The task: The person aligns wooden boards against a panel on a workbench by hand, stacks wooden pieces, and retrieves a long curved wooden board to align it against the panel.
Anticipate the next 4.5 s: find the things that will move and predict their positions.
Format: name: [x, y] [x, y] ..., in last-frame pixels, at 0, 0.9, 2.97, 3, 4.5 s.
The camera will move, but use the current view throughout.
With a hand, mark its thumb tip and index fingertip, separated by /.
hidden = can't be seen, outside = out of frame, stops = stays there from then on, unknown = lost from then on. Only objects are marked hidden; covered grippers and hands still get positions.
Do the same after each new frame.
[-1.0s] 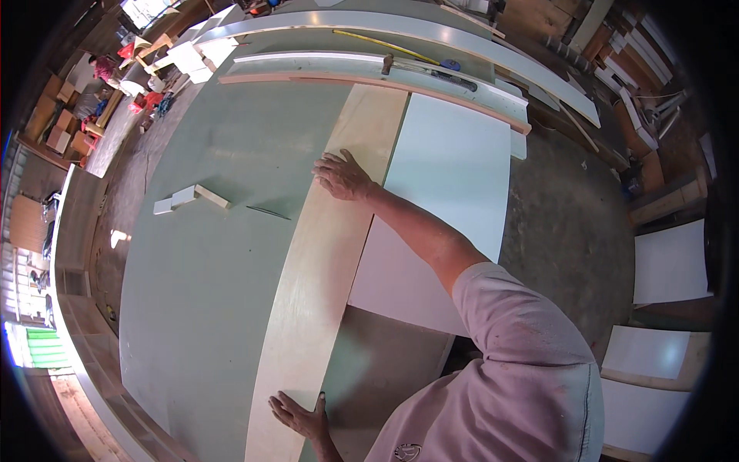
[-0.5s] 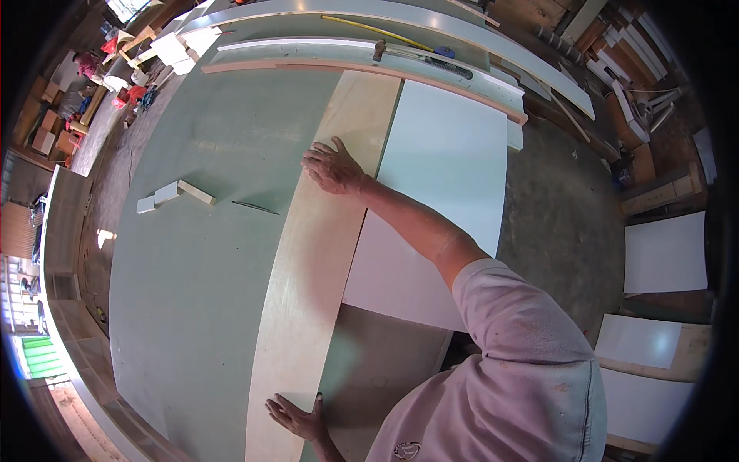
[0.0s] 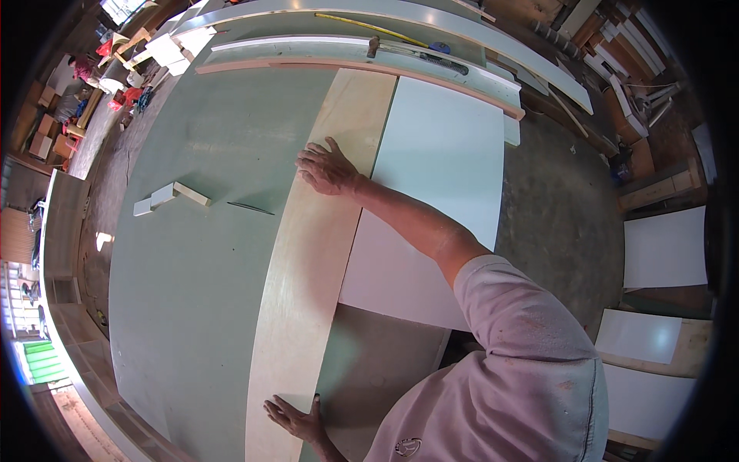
long light plywood board: [313, 248] [314, 247] [296, 215] [294, 215] [282, 250]
white rectangular panel: [428, 189] [428, 189] [432, 187] [433, 187] [408, 189]
left hand: [315, 394]/[272, 394] [315, 392]/[272, 392] [328, 138]/[301, 141] [326, 137]/[299, 144] [316, 127]/[289, 138]
right hand: [303, 172]/[302, 160] [304, 170]/[303, 159] [467, 255]/[464, 241] [466, 254]/[463, 241] [447, 230]/[444, 226]

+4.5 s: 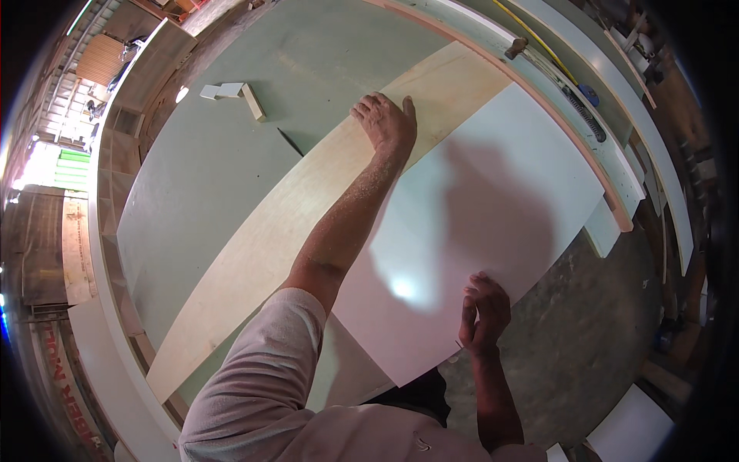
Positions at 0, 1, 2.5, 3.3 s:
long light plywood board: [306, 202] [292, 202] [289, 187] [280, 187]
white rectangular panel: [462, 225] [444, 219] [431, 204] [419, 197]
left hand: [410, 99]/[376, 95] [398, 87]/[365, 86] [384, 77]/[353, 75] [376, 70]/[347, 70]
right hand: [468, 297]/[469, 289] [459, 277]/[460, 272] [444, 256]/[444, 253] [437, 243]/[437, 242]

